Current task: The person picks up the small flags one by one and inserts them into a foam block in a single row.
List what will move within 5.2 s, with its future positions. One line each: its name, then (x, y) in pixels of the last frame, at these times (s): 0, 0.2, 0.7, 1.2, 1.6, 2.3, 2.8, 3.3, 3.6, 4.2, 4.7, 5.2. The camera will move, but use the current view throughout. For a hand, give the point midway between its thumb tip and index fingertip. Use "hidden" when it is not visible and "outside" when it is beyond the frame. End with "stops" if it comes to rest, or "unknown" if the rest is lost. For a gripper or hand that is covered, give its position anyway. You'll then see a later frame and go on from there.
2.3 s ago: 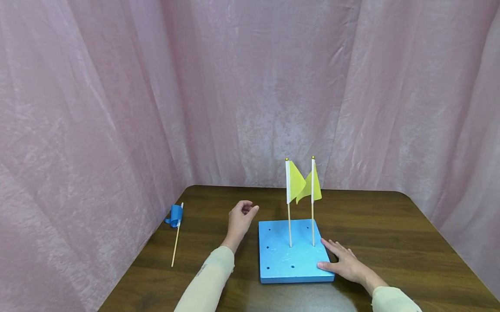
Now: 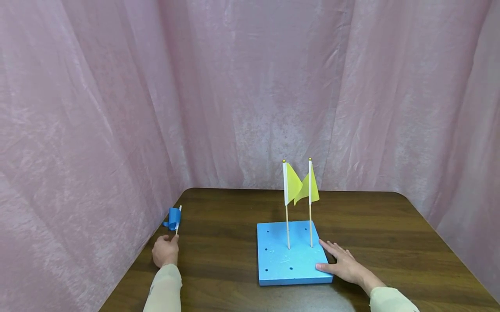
small blue flag: (174, 224) (174, 224) (174, 224) (175, 224) (177, 222) (184, 220) (191, 199) (204, 189) (214, 186) (222, 181) (226, 181) hidden
left hand: (170, 236) (171, 238) (171, 241) (172, 244) (169, 247) (170, 244) (188, 222) (207, 209) (216, 206) (228, 204) (234, 204) unknown

